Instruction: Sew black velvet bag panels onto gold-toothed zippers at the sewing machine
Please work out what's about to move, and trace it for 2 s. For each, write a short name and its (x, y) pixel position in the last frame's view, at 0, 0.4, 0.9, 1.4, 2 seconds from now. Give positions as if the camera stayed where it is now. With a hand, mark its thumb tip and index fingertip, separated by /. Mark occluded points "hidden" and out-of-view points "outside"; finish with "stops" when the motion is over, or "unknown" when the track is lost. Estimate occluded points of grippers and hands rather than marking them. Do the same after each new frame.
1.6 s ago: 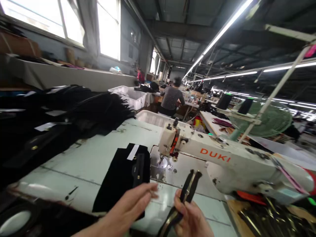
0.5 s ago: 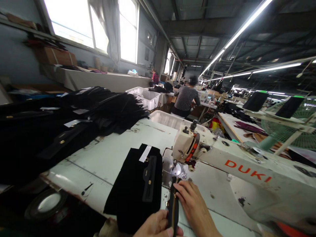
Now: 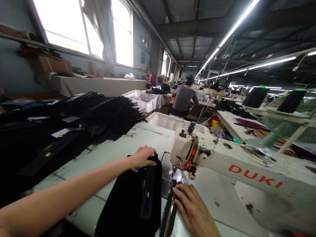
black zipper with gold teeth: (170, 209) (172, 211) (175, 214) (175, 210) (173, 209)
black velvet bag panel: (132, 197) (153, 207) (150, 194) (151, 191) (148, 189)
left hand: (156, 164)/(156, 157) (165, 179)/(170, 166) (167, 217)/(176, 188) stops
right hand: (177, 200)/(172, 190) (181, 201)/(172, 189) (179, 204)/(173, 193) (177, 204)/(172, 194) (177, 207)/(171, 195)

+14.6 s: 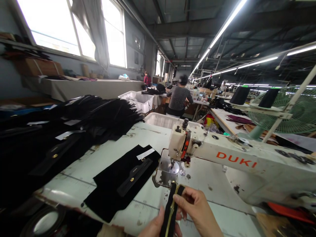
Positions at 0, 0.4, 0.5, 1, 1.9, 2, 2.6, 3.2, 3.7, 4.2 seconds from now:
black zipper with gold teeth: (171, 211) (178, 201) (177, 201) (175, 196) (174, 195) (174, 195) (174, 194) (174, 193) (174, 191) (173, 190)
black velvet bag panel: (123, 180) (123, 180) (124, 179) (149, 192) (151, 184) (151, 184) (151, 184) stops
right hand: (172, 191)/(177, 203) (176, 181)/(174, 179) (175, 183)/(170, 184) (176, 187)/(171, 180) (175, 190)/(172, 181) (175, 190)/(171, 181) (178, 189)/(172, 182) (176, 188)/(172, 180) stops

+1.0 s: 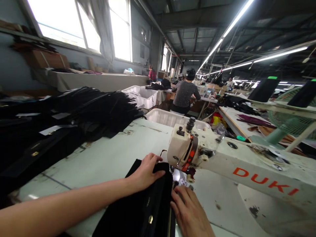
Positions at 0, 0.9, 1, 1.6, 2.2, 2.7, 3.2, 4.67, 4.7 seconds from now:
black zipper with gold teeth: (172, 216) (171, 211) (171, 212) (171, 212) (171, 209) (171, 207) (170, 206) (172, 200) (172, 200)
black velvet bag panel: (141, 204) (143, 195) (143, 196) (144, 195) (145, 194) (145, 192) (144, 192) (146, 189) (146, 189)
left hand: (160, 174)/(161, 164) (161, 213)/(174, 187) (161, 213)/(173, 187) (161, 214)/(174, 187) (161, 212)/(174, 185) (160, 211)/(173, 183) (157, 211)/(173, 185) (161, 203)/(174, 179) (161, 203)/(174, 179)
right hand: (174, 203)/(169, 192) (173, 205)/(169, 193) (173, 205)/(169, 193) (176, 205)/(170, 194) (175, 203)/(171, 191) (176, 200)/(170, 190) (175, 201)/(171, 189) (175, 198)/(171, 184) (175, 197)/(171, 184)

